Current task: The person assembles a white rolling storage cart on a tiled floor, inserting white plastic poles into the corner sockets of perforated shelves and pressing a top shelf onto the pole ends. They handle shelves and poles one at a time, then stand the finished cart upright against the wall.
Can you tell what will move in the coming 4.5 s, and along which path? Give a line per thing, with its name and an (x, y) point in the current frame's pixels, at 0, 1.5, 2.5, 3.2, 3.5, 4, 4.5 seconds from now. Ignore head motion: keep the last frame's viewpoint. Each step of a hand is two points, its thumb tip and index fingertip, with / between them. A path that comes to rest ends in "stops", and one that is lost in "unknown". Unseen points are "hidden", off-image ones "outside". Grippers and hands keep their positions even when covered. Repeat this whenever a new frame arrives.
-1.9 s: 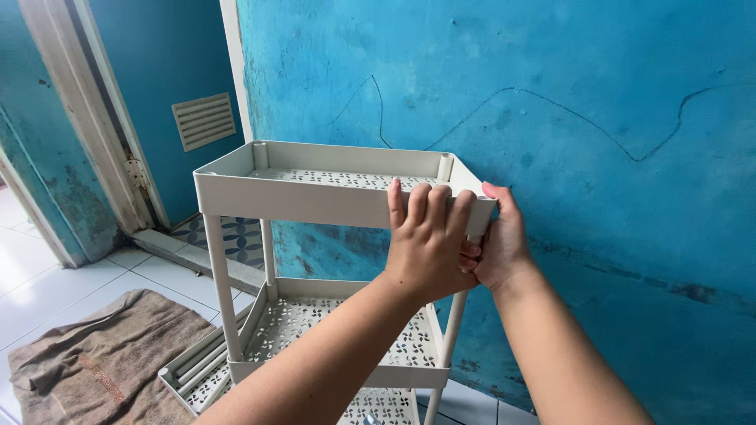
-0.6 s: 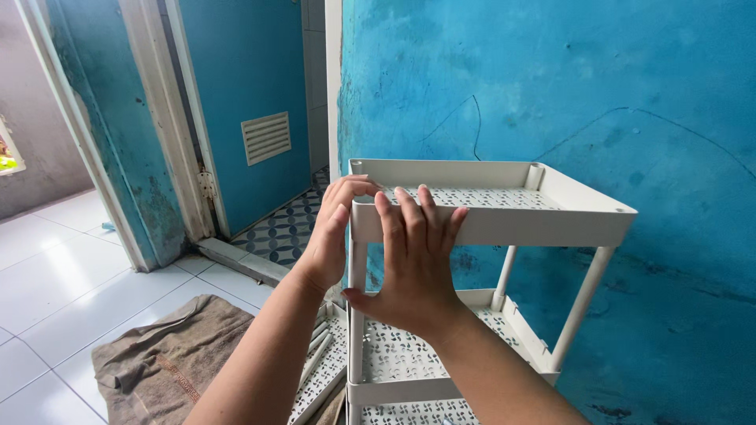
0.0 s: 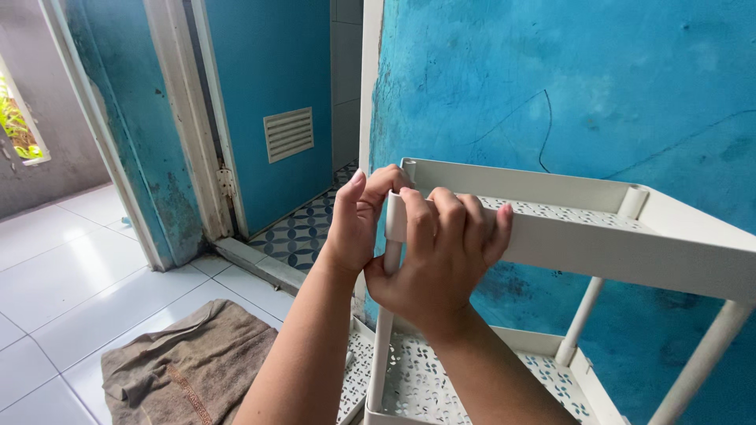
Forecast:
white tiered storage cart: (532, 325) (537, 367) (652, 416) (551, 348) (539, 339) (539, 345) (582, 334)
left hand: (359, 174)/(396, 204) (412, 220)/(402, 176) outside/(746, 409) outside outside/(706, 293) (704, 304)/(701, 266) (472, 169)/(495, 177)
right hand: (388, 245)/(409, 190) (579, 309)/(610, 352) outside outside outside outside (452, 262)/(497, 182)

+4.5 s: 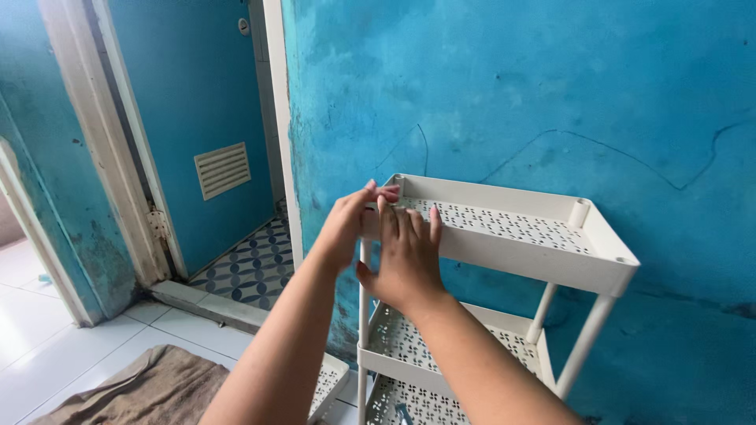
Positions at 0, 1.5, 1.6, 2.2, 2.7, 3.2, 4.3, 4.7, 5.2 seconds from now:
white tiered storage cart: (478, 313) (472, 334) (472, 334) (472, 334) (472, 334) (472, 334) (456, 309) (474, 308) (467, 303)
white plastic pole: (277, 420) (277, 420) (277, 420) (282, 410) (265, 329) (459, 177) (726, 121) (720, 133) (687, 111)
left hand: (367, 190)/(388, 195) outside/(262, 424) outside outside (269, 384)/(265, 389) (310, 294)/(320, 290) (545, 298)/(495, 277) (518, 211)/(482, 210) (477, 279)/(451, 238)
right hand: (361, 267)/(384, 199) outside/(284, 417) outside outside (272, 364)/(277, 348) (422, 219)/(420, 210) (678, 132)/(666, 155) (638, 139)/(655, 171) (627, 121)/(644, 153)

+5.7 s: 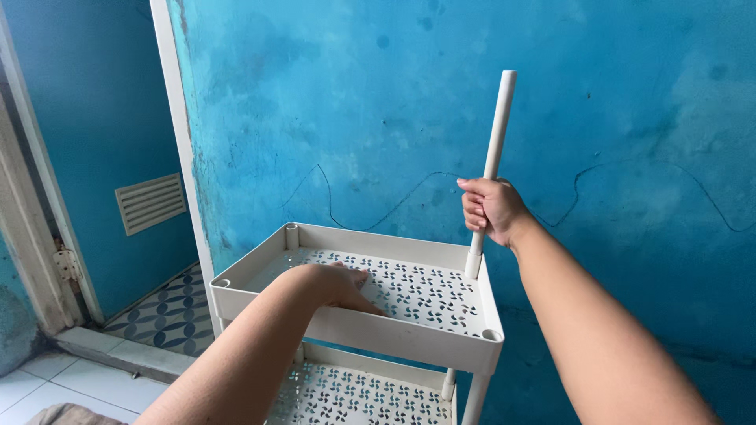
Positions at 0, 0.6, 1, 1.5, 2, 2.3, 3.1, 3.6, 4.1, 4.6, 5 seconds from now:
white tiered storage cart: (366, 348) (378, 350) (375, 353) (378, 350) (374, 378) stops
white plastic pole: (491, 165) (503, 170) (498, 167) (501, 171) (494, 170) (504, 190) stops
white plastic pole: outside outside outside outside outside outside outside outside outside (165, 396) (182, 315)
left hand: (385, 325)/(365, 278) (394, 324)/(370, 278) (390, 319)/(370, 277) (383, 323)/(366, 289) (370, 235)/(345, 248) (325, 267)/(317, 246) outside outside outside outside (189, 411)/(192, 400)
right hand: (462, 181)/(487, 199) (477, 185)/(484, 208) (471, 195)/(492, 208) (472, 194)/(480, 206) (476, 215)/(496, 207) (432, 230)/(446, 218) outside outside outside outside (190, 332)/(191, 336)

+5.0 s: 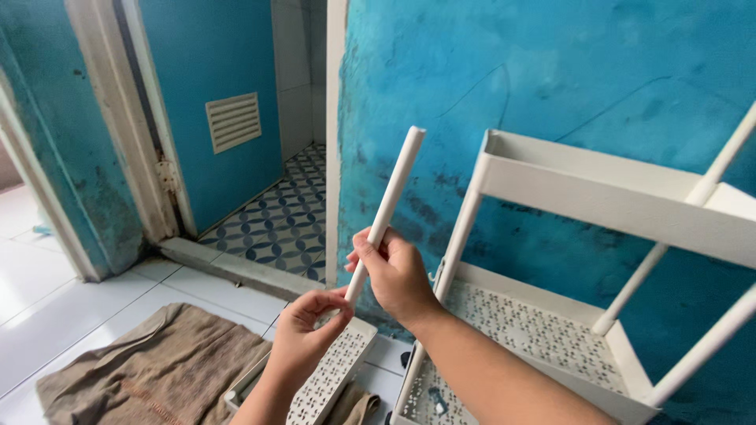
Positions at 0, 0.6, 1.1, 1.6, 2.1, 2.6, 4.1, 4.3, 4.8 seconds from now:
white tiered storage cart: (555, 301) (537, 264) (532, 273) (539, 279) (536, 286) (529, 292) (528, 306) stops
white plastic pole: (384, 216) (593, 26) (520, 74) (492, 66) (490, 69) (491, 76) (483, 71) stops
left hand: (347, 317)/(346, 307) (477, 164)/(461, 142) (465, 192)/(455, 165) (452, 213)/(447, 166) (450, 215)/(448, 166) (450, 212)/(450, 167) (439, 214)/(439, 170) stops
right hand: (360, 239)/(355, 244) (545, 37)/(553, 53) (487, 86)/(501, 104) (463, 86)/(481, 100) (456, 83)/(471, 100) (465, 85)/(475, 103) (454, 84)/(466, 104) (452, 86)/(476, 105) (460, 85)/(462, 108)

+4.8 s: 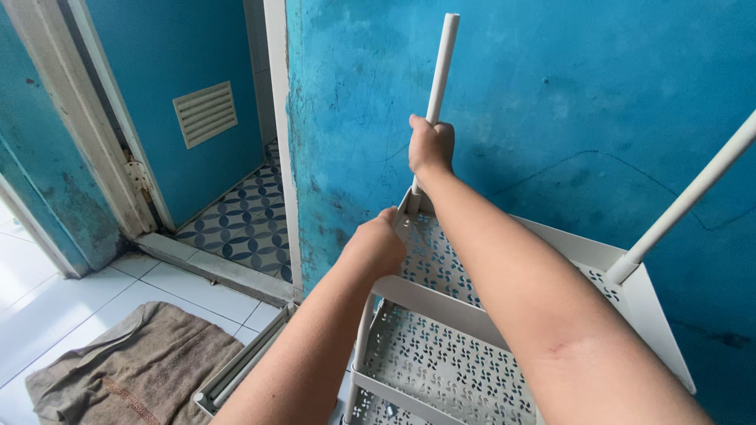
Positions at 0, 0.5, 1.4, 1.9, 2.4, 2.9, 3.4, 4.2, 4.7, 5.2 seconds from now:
white tiered storage cart: (467, 331) (475, 318) (426, 355) stops
white plastic pole: (435, 104) (455, 106) (457, 117) stops
white plastic pole: hidden hidden hidden (261, 357) (273, 366) (285, 387) (278, 354) (274, 255) (395, 184) outside
left hand: (388, 250)/(391, 205) (414, 226)/(413, 207) (255, 286)/(265, 289) (236, 388)/(235, 381) (226, 390)/(226, 381) (236, 405)/(242, 396) (233, 335)/(241, 332) (203, 288)/(218, 303) (301, 224)/(315, 242) (511, 234)/(496, 210)
right hand: (415, 116)/(417, 138) (432, 133)/(492, 110) (250, 265)/(251, 248) (287, 372)/(289, 365) (275, 388)/(264, 378) (283, 402)/(275, 400) (284, 347)/(281, 340) (246, 269)/(241, 260) (335, 197)/(342, 196) outside

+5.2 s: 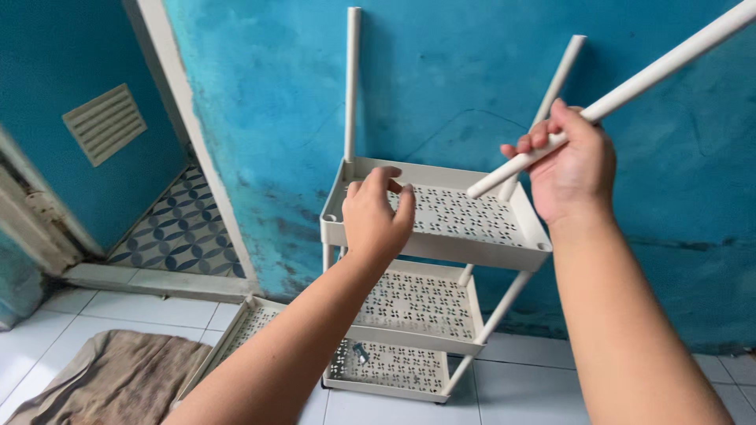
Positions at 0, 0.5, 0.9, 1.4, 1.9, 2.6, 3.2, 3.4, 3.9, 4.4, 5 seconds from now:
white plastic pole: (614, 99) (632, 146) (600, 147) (593, 144) (605, 150) (604, 149) (608, 149) (605, 151) (607, 149) (609, 152) (603, 160)
left hand: (408, 187)/(395, 169) (481, 282)/(448, 233) (482, 283)/(442, 248) (484, 281)/(442, 255) (486, 278)/(448, 249) (484, 274)/(450, 250) (485, 274)/(451, 249) (485, 276)/(450, 251) (485, 276)/(450, 251) (483, 280)/(448, 254) (479, 282)/(445, 254)
right hand: (559, 104)/(559, 125) (580, 150)/(598, 186) (555, 161)/(579, 190) (555, 155)/(577, 186) (564, 158)/(570, 181) (561, 169)/(584, 193) (561, 168)/(572, 189) (561, 179)/(570, 191) (563, 169)/(583, 197) (560, 170)/(575, 198) (556, 172)/(572, 197)

